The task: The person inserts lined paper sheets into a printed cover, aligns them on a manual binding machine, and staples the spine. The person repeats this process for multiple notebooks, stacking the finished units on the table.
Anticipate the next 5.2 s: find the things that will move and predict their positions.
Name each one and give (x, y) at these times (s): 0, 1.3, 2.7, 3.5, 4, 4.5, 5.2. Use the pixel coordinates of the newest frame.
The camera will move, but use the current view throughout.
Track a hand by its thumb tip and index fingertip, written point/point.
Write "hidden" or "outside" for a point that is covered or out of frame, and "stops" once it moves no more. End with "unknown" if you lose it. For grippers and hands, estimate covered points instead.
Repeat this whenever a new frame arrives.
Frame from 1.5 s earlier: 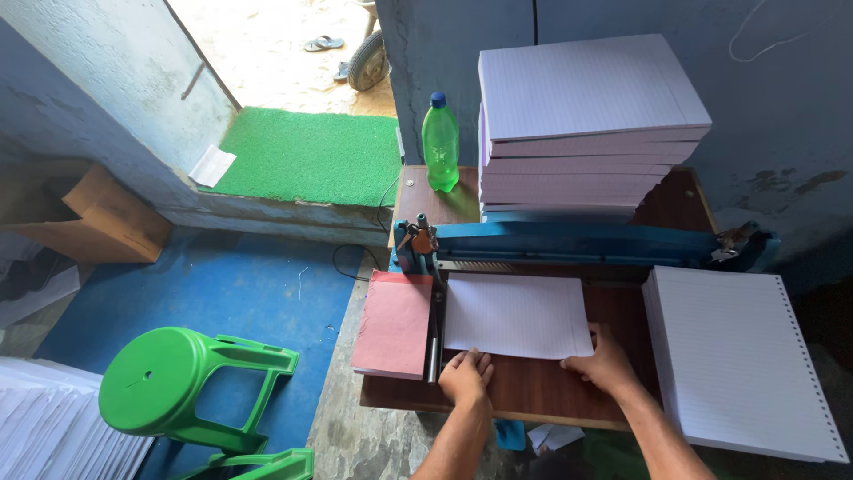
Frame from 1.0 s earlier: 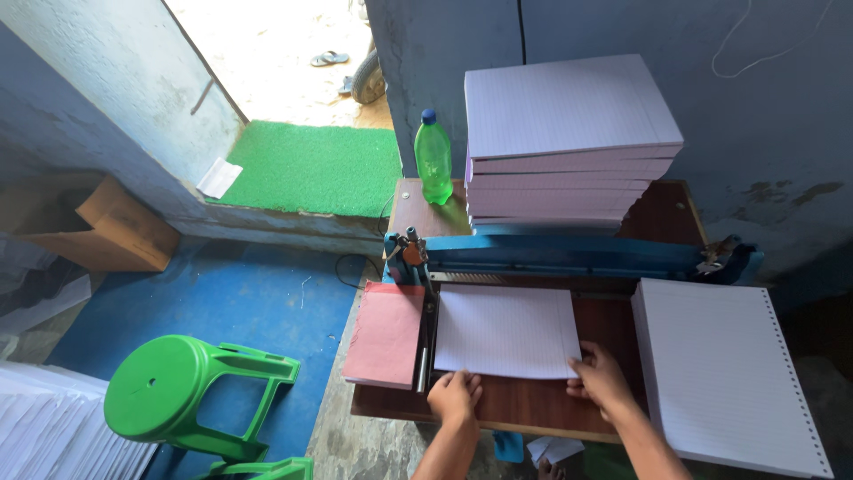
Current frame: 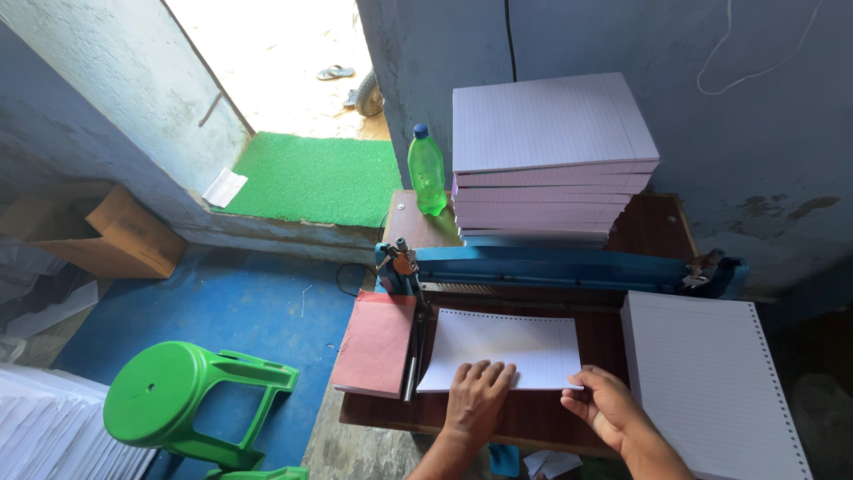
bundle of lined paper sheets: (504, 351) (622, 343) (702, 391) (704, 391) (705, 395) (713, 361) (713, 361)
left hand: (503, 382)/(509, 364) (570, 319)/(567, 315) (629, 365)/(614, 349) (632, 365)/(635, 358) (646, 374)/(646, 366) (578, 267)/(574, 261) (436, 178)/(435, 148)
right hand: (571, 375)/(570, 378) (669, 355)/(668, 343) (751, 405)/(767, 404) (752, 404)/(772, 399) (755, 398)/(772, 401) (696, 248)/(715, 241) (574, 171)/(577, 158)

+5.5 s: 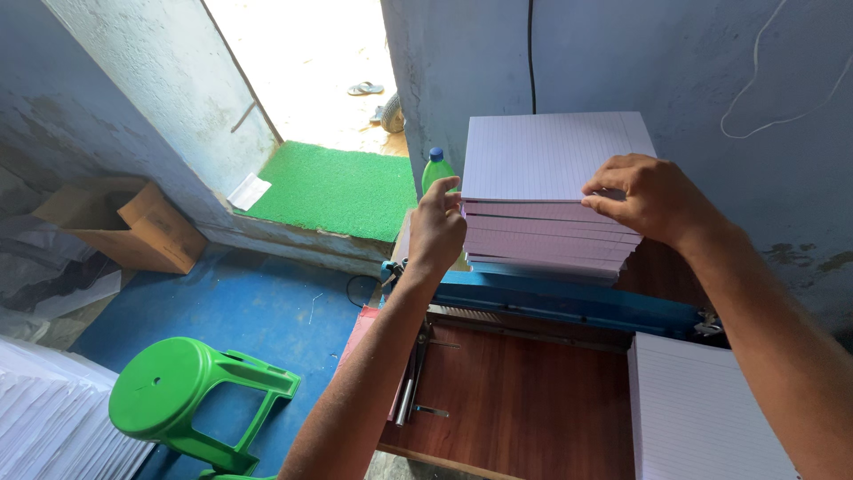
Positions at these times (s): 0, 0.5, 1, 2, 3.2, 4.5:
bundle of lined paper sheets: (560, 156) (559, 156) (560, 154) (557, 149) (573, 194) (524, 365)
left hand: (449, 210)/(454, 179) (455, 205)/(455, 177) (486, 191)/(485, 175) (532, 181)/(541, 175) (466, 176)/(460, 166) (455, 350)/(459, 333)
right hand: (583, 203)/(588, 195) (586, 199)/(592, 197) (583, 200)/(592, 193) (623, 198)/(628, 170) (695, 200)/(701, 191) (598, 366)/(596, 348)

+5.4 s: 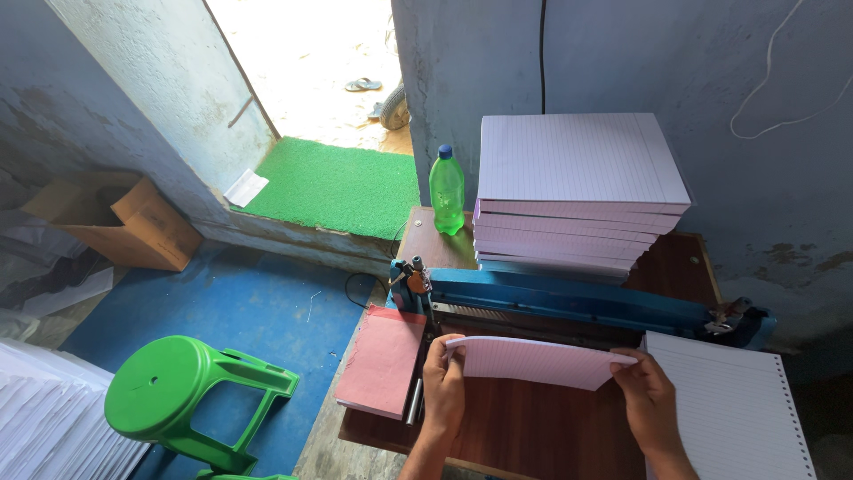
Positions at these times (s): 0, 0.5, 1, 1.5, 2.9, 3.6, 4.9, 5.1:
bundle of lined paper sheets: (536, 363) (538, 368) (538, 369) (530, 376) (507, 368) stops
left hand: (459, 348)/(467, 342) (454, 358)/(464, 350) (458, 370)/(462, 360) (460, 380)/(463, 373) (460, 401)/(468, 401) (461, 403)/(468, 401) (467, 394)/(469, 393) (468, 394)/(469, 394)
right hand: (615, 365)/(612, 355) (651, 364)/(622, 369) (628, 387)/(616, 387) (609, 404)/(603, 411) (580, 403)/(584, 397) (558, 418)/(583, 392) stops

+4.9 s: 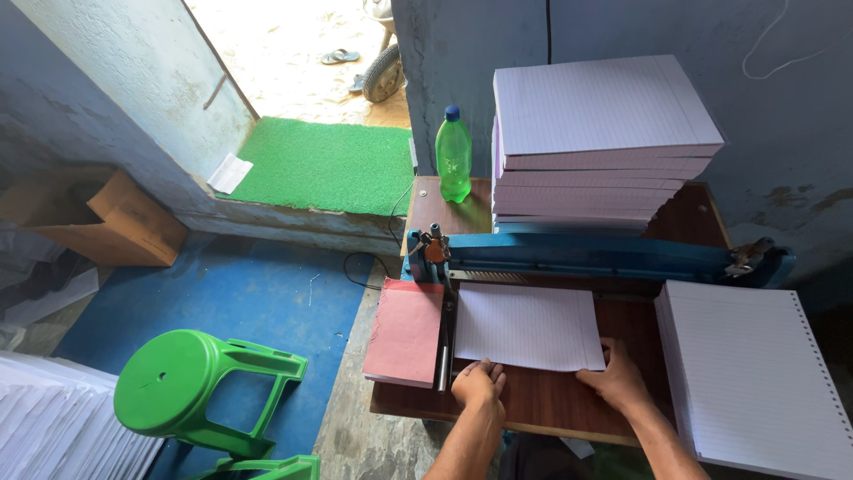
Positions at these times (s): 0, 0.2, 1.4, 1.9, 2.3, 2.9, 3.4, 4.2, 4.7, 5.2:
bundle of lined paper sheets: (528, 327) (527, 327) (528, 328) (523, 329) (525, 332) (540, 324) (577, 293) (689, 351) (747, 383) (741, 383)
left hand: (484, 360)/(486, 359) (485, 360)/(485, 359) (485, 361)/(485, 360) (479, 364)/(482, 363) (474, 365)/(476, 364) (539, 351)/(539, 336) (538, 305)/(546, 292) (631, 329)/(628, 330) (699, 360)/(676, 352) (693, 364)/(669, 357)
right hand: (577, 372)/(599, 342) (578, 371)/(599, 343) (576, 371)/(598, 343) (586, 356)/(597, 347) (585, 363)/(583, 365) (599, 342)/(597, 344) (621, 313)/(611, 310) (735, 365)/(738, 357) (792, 397)/(799, 389) (785, 402)/(796, 391)

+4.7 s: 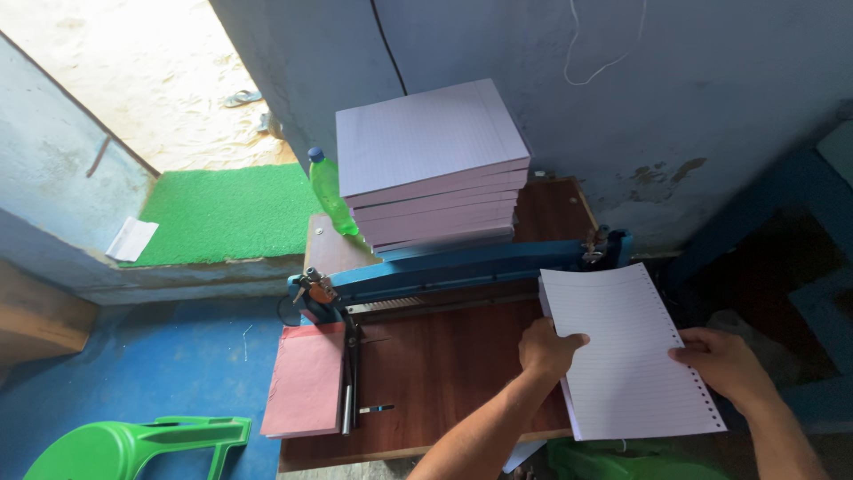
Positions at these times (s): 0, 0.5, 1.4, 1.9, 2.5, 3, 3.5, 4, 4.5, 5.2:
left hand: (587, 340)/(570, 336) (583, 345)/(566, 341) (604, 335)/(549, 328) (578, 325)/(538, 319) (452, 225)/(451, 214) (397, 199)/(392, 168) (345, 201)/(344, 158) (336, 183)/(337, 165) (337, 169)/(341, 149) (370, 146)/(363, 137)
right hand: (672, 353)/(679, 343) (670, 357)/(679, 345) (660, 323)/(670, 338) (658, 311)/(695, 313) (564, 175)/(559, 137) (528, 165)/(518, 146) (529, 166)/(521, 147) (526, 170)/(525, 143) (525, 171)/(524, 143) (512, 178)/(523, 146)

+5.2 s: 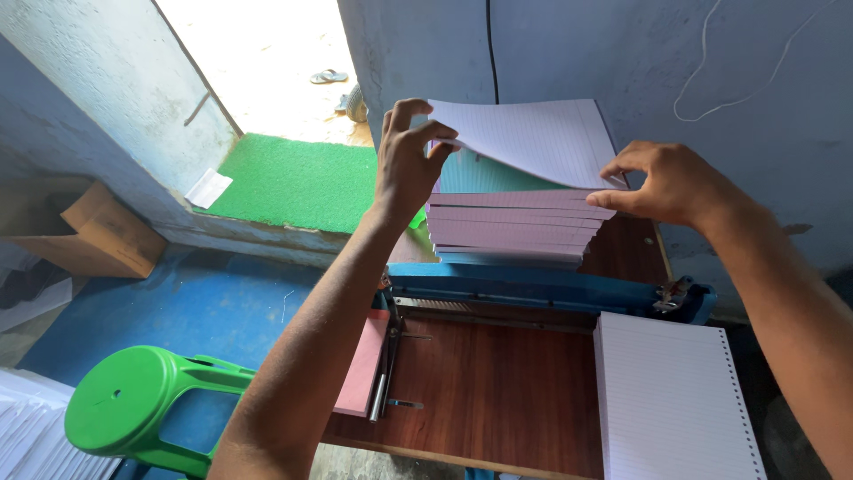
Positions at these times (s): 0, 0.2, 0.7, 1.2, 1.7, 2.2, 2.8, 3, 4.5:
lined sheets with teal printed cover: (525, 141) (531, 136) (516, 126) (485, 209) (495, 329) (495, 347) (496, 341) (495, 342) (482, 364)
left hand: (457, 147)/(452, 136) (458, 132)/(454, 124) (405, 105)/(410, 93) (381, 166)/(382, 163) (427, 310)/(428, 305) (430, 337)/(432, 324) (430, 328)/(437, 324) (430, 328)/(437, 325) (413, 382)/(425, 371)
right hand: (594, 207)/(612, 176) (593, 194)/(608, 167) (624, 132)/(632, 124) (613, 169)/(622, 154) (578, 320)/(578, 312) (577, 350)/(572, 329) (575, 337)/(567, 333) (573, 337)/(564, 334) (568, 400)/(568, 393)

